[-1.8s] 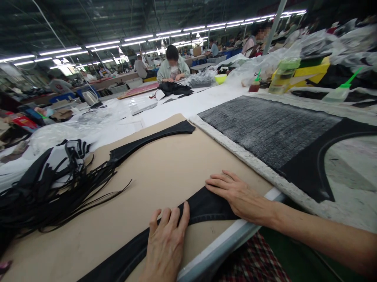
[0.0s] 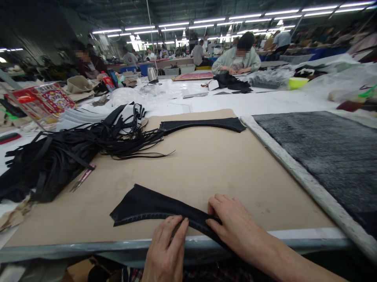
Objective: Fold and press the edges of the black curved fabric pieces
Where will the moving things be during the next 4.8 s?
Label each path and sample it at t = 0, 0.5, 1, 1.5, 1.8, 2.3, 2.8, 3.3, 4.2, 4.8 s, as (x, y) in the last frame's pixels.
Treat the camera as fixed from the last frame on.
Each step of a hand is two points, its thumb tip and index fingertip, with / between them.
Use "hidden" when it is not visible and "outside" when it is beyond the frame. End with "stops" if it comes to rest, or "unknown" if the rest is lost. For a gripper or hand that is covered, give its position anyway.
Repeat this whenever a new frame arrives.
black curved fabric piece: (198, 218) (194, 230) (197, 241) (191, 238) (190, 240) (187, 244) (186, 244) (188, 244) (191, 241) (187, 238)
left hand: (177, 237)/(189, 221) (191, 238)/(201, 237) (199, 230)/(199, 236) (196, 232)/(193, 252) (191, 232)/(192, 249) (187, 235)/(183, 241) (185, 231)/(181, 250) (183, 228)/(182, 239) (188, 229)/(186, 244) (177, 222)/(172, 231)
right hand: (214, 218)/(212, 220) (201, 230)/(204, 226) (206, 240)/(204, 233) (203, 233)/(199, 242) (202, 236)/(197, 245) (193, 236)/(195, 249) (192, 231)/(193, 244) (191, 222)/(184, 222) (192, 227)/(195, 238) (194, 222)/(198, 239)

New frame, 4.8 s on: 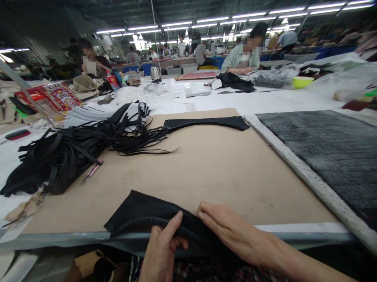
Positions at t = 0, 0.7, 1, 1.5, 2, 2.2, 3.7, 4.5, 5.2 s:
black curved fabric piece: (193, 227) (188, 226) (187, 225) (188, 226) (180, 221) (178, 222) (170, 198) (189, 189) (197, 189)
left hand: (184, 212)/(179, 221) (181, 211)/(179, 217) (180, 210)/(180, 218) (181, 209)/(180, 211) (172, 205)/(174, 202) (171, 205)/(174, 202) (138, 187)/(140, 180) (182, 200)/(186, 181) (189, 197)/(194, 184)
right hand: (200, 213)/(204, 229) (194, 209)/(196, 228) (192, 215)/(196, 227) (193, 213)/(198, 227) (184, 208)/(187, 222) (183, 208)/(188, 220) unknown

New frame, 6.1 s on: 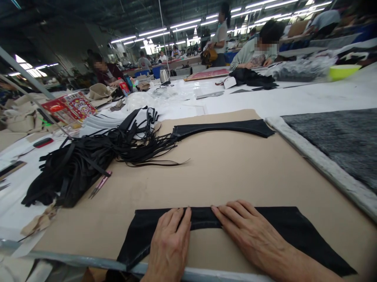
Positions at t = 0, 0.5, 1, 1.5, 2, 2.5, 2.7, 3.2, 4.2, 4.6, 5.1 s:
black curved fabric piece: (204, 217) (199, 218) (192, 219) (193, 219) (198, 219) (194, 219) (194, 219) (196, 219) (194, 219) (196, 219) (193, 218)
left hand: (185, 223)/(191, 208) (184, 225)/(190, 212) (186, 207)/(192, 214) (186, 208)/(191, 215) (185, 209)/(191, 215) (186, 207)/(192, 214) (187, 207)/(192, 214) (185, 208)/(190, 213) (189, 210)/(193, 213) (189, 209)/(192, 216) (185, 203)/(187, 205)
right hand: (230, 226)/(212, 209) (222, 222)/(205, 212) (205, 227)/(194, 217) (206, 228)/(197, 218) stops

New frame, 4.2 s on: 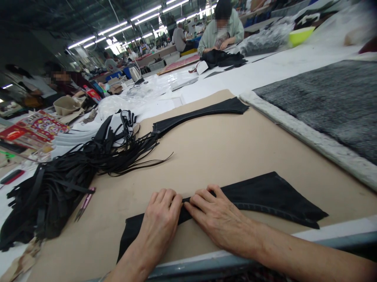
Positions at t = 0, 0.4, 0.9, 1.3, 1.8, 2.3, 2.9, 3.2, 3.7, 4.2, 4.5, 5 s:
left hand: (177, 203)/(182, 205) (178, 203)/(182, 208) (172, 198)/(174, 200) (176, 203)/(180, 208) (172, 202)/(176, 207) (168, 211)/(179, 204) (167, 212)/(182, 205) (169, 222)/(180, 208) (172, 231)/(179, 209) stops
right hand: (195, 215)/(187, 209) (196, 215)/(189, 210) (196, 215)/(188, 210) (196, 215)/(188, 210) (196, 215)/(188, 211) (191, 213)/(182, 208) (187, 207)/(182, 204) (187, 205)/(183, 204) (183, 204)/(184, 209) stops

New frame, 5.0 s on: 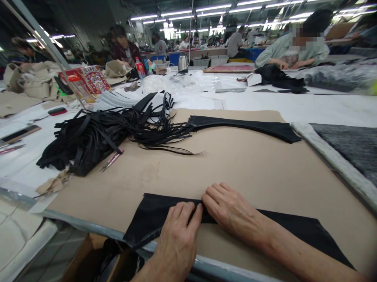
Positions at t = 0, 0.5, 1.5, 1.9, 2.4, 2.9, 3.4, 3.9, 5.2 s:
black curved fabric piece: (207, 215) (204, 214) (227, 211) (230, 210) (234, 205) (232, 201) (229, 211) (231, 214) (295, 171)
left hand: (191, 223)/(203, 204) (191, 221)/(202, 204) (196, 218)/(205, 203) (196, 220)/(206, 203) (193, 221)/(207, 204) (193, 219)/(209, 202) (189, 216)/(201, 203) (189, 216)/(203, 202) (186, 162)/(177, 161)
right hand: (207, 202)/(209, 209) (207, 203)/(209, 211) (218, 213)/(208, 206) (221, 212)/(209, 205) (234, 215)/(213, 197) (230, 219)/(215, 202) (232, 220)/(215, 203) (234, 221)/(216, 204) (307, 195)/(295, 193)

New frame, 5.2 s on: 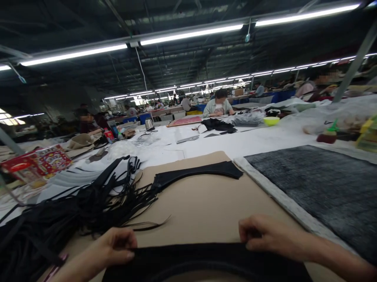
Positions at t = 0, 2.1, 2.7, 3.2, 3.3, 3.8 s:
black curved fabric piece: (197, 254) (271, 189) stops
left hand: (137, 255)/(131, 254) (290, 230)/(287, 219) outside outside outside outside

